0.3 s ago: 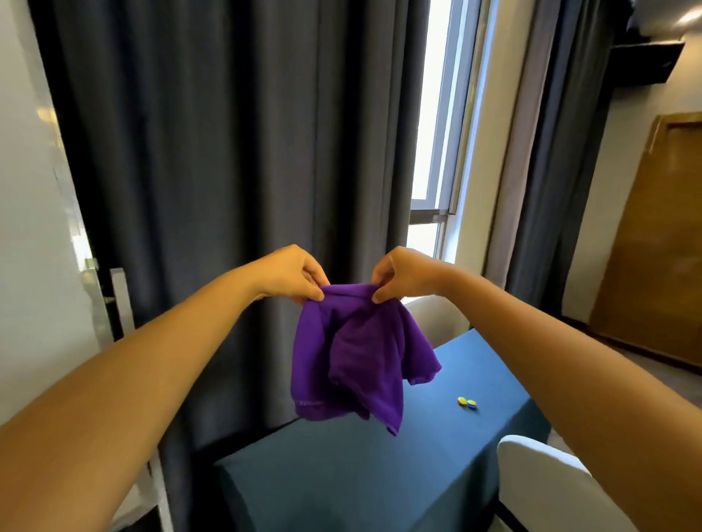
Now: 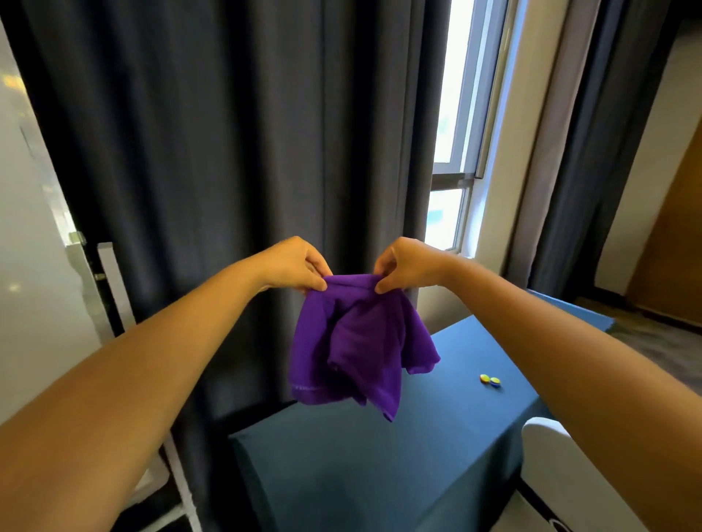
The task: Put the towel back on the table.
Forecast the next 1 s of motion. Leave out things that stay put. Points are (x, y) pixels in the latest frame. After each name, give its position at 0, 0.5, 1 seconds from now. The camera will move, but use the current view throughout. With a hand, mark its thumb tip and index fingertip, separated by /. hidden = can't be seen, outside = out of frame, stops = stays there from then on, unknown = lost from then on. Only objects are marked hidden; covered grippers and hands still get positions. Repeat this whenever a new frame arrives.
purple towel: (359, 341) (358, 389) (347, 467)
left hand: (322, 289)/(330, 284) (329, 359)/(335, 353) (315, 444)/(321, 440)
right hand: (375, 289)/(376, 289) (371, 356)/(369, 354) (358, 435)/(359, 433)

